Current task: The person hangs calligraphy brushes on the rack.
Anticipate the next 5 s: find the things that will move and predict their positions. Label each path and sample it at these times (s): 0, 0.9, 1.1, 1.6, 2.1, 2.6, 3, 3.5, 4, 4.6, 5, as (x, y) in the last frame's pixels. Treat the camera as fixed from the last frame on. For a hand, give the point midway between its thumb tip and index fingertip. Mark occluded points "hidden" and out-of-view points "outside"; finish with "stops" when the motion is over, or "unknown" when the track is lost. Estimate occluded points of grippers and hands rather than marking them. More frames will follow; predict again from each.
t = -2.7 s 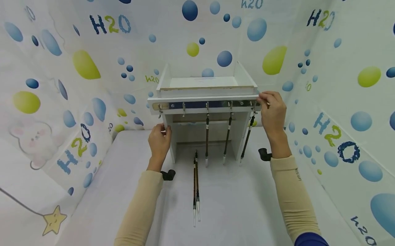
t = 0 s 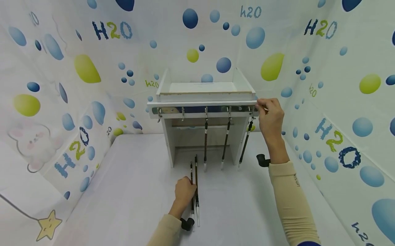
dark brown calligraphy brush: (192, 194) (189, 184) (188, 178) (187, 168) (184, 159) (182, 158) (182, 158) (181, 158) (182, 156) (183, 149) (184, 145)
left hand: (187, 187) (185, 175) (185, 171) (184, 164) (179, 157) (178, 156) (177, 155) (177, 154) (178, 155) (179, 150) (180, 147)

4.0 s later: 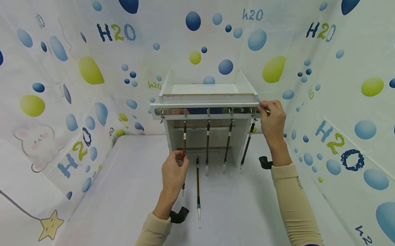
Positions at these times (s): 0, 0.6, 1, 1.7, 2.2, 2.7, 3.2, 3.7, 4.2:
dark brown calligraphy brush: (184, 157) (185, 150) (186, 146) stops
left hand: (180, 156) (181, 151) (182, 148) (182, 145) (183, 145) (184, 154) (188, 168) (192, 178) (193, 182)

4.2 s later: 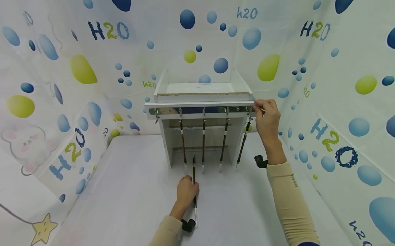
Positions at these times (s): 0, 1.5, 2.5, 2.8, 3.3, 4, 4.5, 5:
golden-brown calligraphy brush: (195, 189) (192, 181) (186, 172) (181, 167) (170, 163) (167, 164) stops
left hand: (190, 182) (188, 178) (184, 170) (177, 166) (167, 163) (163, 163) (162, 162) (160, 162)

